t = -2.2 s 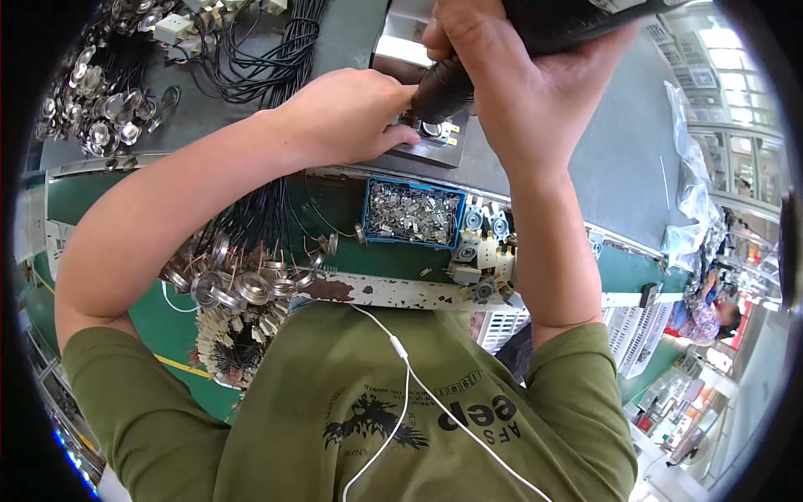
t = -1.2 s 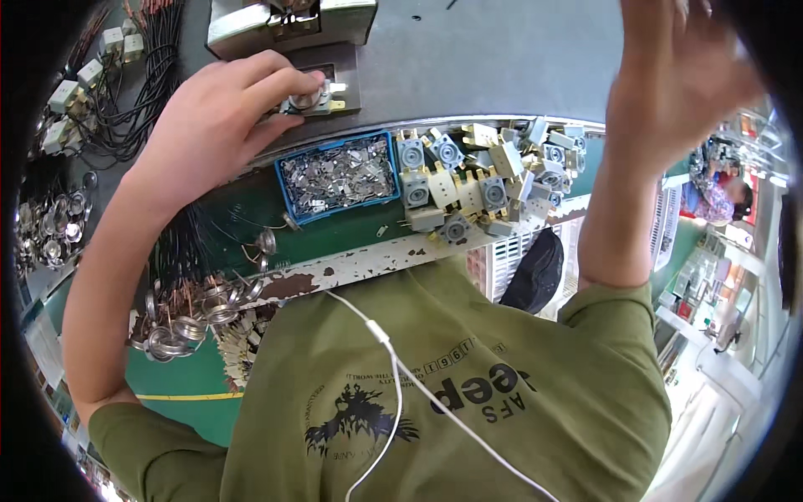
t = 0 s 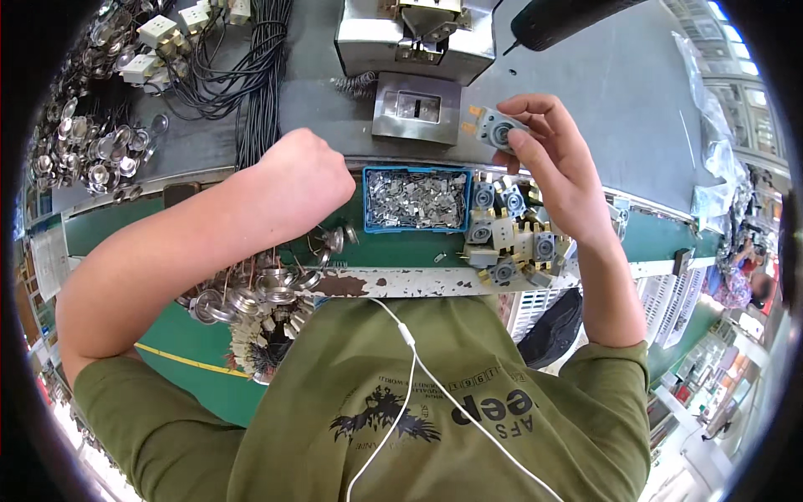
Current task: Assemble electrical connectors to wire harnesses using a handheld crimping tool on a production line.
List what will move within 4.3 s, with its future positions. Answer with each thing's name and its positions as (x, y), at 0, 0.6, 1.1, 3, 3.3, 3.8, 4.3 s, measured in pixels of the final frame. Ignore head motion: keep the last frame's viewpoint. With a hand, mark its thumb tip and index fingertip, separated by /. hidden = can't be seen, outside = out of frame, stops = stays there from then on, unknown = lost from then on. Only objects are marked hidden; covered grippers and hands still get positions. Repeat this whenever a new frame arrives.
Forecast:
thermostat switch body with brass terminals: (499, 131) (429, 107) stops
round metal capsule with black lead: (351, 235) (351, 235) (351, 235) (416, 226) (380, 250) (392, 247) (422, 227)
left hand: (306, 199)/(306, 198) (264, 76)/(271, 62) (263, 62)/(263, 50) (281, 152)/(305, 124) (278, 145)/(294, 130) (277, 152)/(289, 139) (294, 152)/(301, 140)
right hand: (513, 136)/(499, 109) (444, 124)/(432, 88) (452, 121)/(436, 95) (366, 196)/(375, 186) (352, 198)/(362, 188) (376, 197)/(378, 198) (393, 172)/(382, 165)

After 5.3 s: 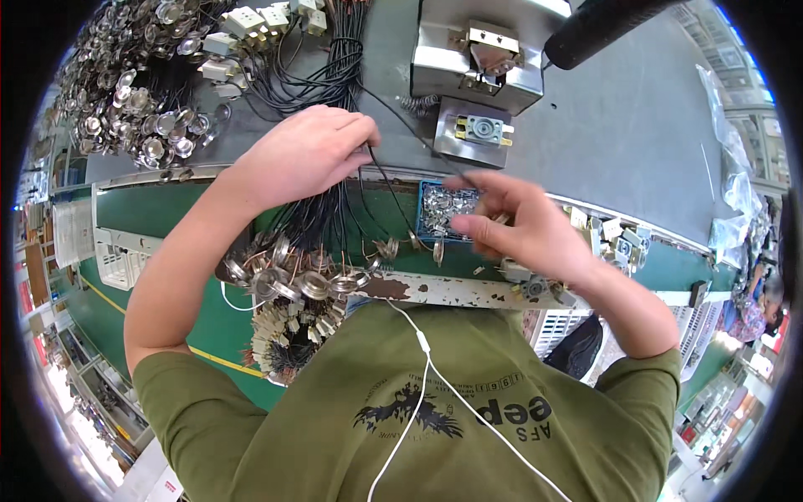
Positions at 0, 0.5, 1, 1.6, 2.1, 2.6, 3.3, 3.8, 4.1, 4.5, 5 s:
black electric screwdriver: (602, 28) (602, 28) (602, 28) (602, 28) (602, 28) (602, 28) (602, 28) (602, 28) (602, 28) (588, 39) (643, 30)
round metal capsule with black lead: (499, 221) hidden hidden (512, 190) (519, 183) (529, 112) (489, 151) (462, 191) (474, 126) stops
left hand: (365, 161)/(362, 149) (394, 125)/(413, 110) (393, 124)/(400, 108) (465, 136)/(468, 123) (465, 138)/(471, 118) (443, 146)/(452, 135) (449, 159)/(428, 143) (435, 201)/(470, 176) (462, 138)/(475, 111) (457, 143)/(469, 117) (457, 145)/(466, 120)
right hand: (460, 212)/(452, 189) (505, 152)/(506, 135) (493, 151)/(487, 135) (499, 201)/(504, 165) (505, 196)/(515, 156) (538, 121)/(523, 95) (485, 173)/(480, 133) (500, 169)/(510, 112) (576, 130)/(593, 78) outside unknown

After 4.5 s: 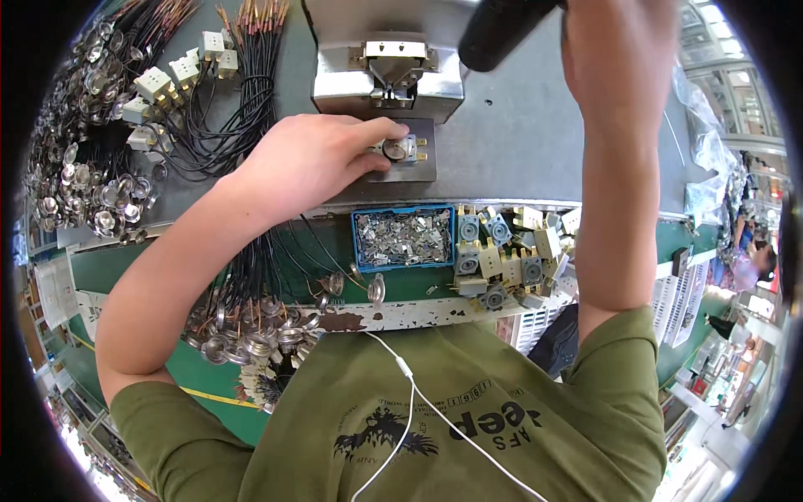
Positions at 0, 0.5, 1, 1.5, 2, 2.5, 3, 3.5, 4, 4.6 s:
black electric screwdriver: (512, 23) outside outside outside (577, 36) (529, 39) (475, 82) (573, 80) outside outside
left hand: (381, 167)/(392, 134) (383, 167)/(390, 139) (385, 166)/(390, 138) (373, 167)/(385, 137) (383, 162)/(386, 133) (381, 160)/(390, 129) (381, 159)/(392, 127) (372, 241)/(372, 241) (382, 248)/(395, 241) (383, 248)/(393, 238)

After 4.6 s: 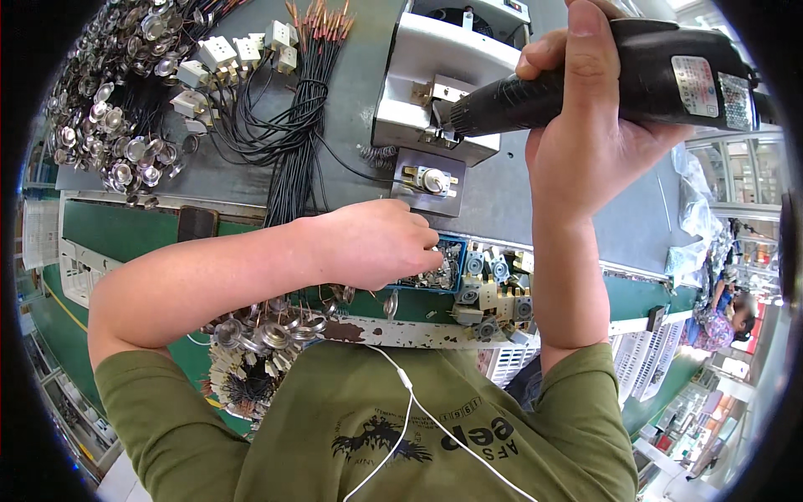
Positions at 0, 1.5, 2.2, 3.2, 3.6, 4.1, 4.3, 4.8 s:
black electric screwdriver: (615, 85) (487, 86) (494, 85) (544, 103) stops
small metal clip: (432, 312) (432, 312) (432, 312) (432, 312) (432, 312) (432, 312) (432, 312) (430, 281)
left hand: (398, 268)/(408, 261) (395, 190)/(399, 183) (408, 190)/(397, 163) (253, 27)/outside (303, 239)/(310, 207) (330, 333)/(346, 304) (328, 324)/(351, 298) (353, 329)/(380, 314)
right hand: (562, 15)/(579, 7) (446, 21)/outside (382, 74)/(485, 2) (580, 229)/(666, 213) (499, 338)/(540, 333) (478, 349)/(475, 347) (513, 335)/(530, 327) (440, 327)/(427, 308)

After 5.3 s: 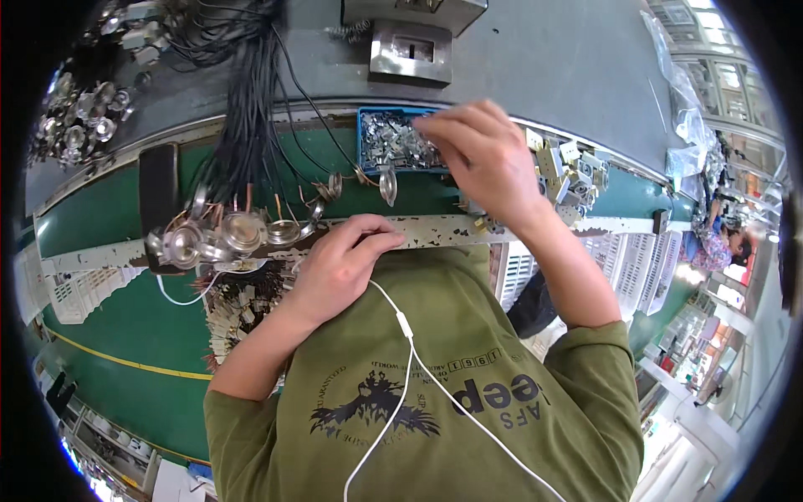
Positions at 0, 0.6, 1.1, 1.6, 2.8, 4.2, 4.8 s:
thermostat switch body with brass terminals: hidden hidden hidden hidden hidden (509, 71) (404, 50)
left hand: (376, 250)/(397, 236) (380, 263)/(408, 246) (390, 267)/(406, 245) (387, 276)/(406, 260) outside (236, 23)/(248, 5) (234, 35)/(244, 15)
right hand: (438, 146)/(428, 131) (457, 203)/(455, 193) (422, 184)/(398, 140) (475, 168)/(467, 113) (530, 160)/(513, 132) (501, 72)/(463, 31) (422, 72)/(407, 31)

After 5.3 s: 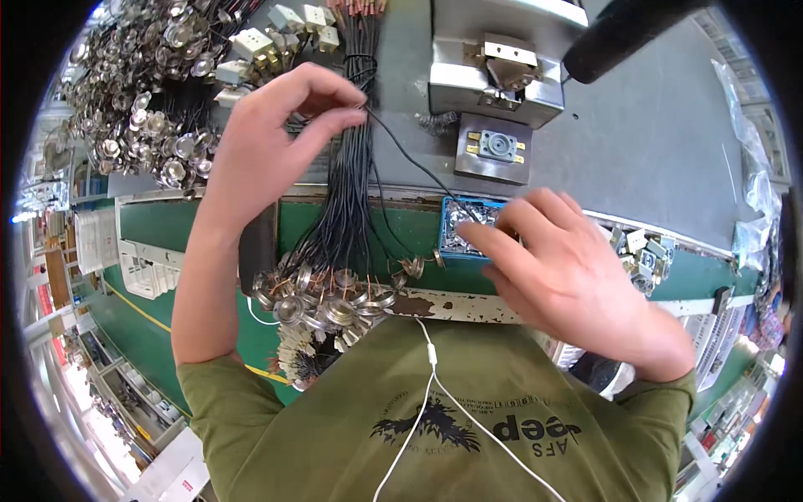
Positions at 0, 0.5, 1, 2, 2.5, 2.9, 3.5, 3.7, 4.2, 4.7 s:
black electric screwdriver: (621, 34) (621, 34) (621, 34) (621, 34) (621, 34) (621, 34) (621, 34) (590, 58) (658, 49) (649, 14)
round metal capsule with black lead: (483, 228) (506, 218) (518, 219) (551, 158) (517, 186) (501, 189) (492, 147) (499, 149) (489, 145) (497, 146)
left hand: (350, 113)/(351, 98) (482, 146)/(484, 134) (487, 150)/(486, 139) (485, 183)/(485, 173) (478, 193)/(462, 168) (472, 202)/(462, 173) (462, 152)/(496, 127) (475, 151)/(499, 132) (470, 155)/(485, 130) (476, 160)/(490, 135)
right hand: (511, 267)/(471, 228) (506, 233)/(500, 206) (518, 230)/(518, 210) (563, 163)/(539, 129) (518, 201)/(511, 163) (510, 205)/(496, 178) unknown

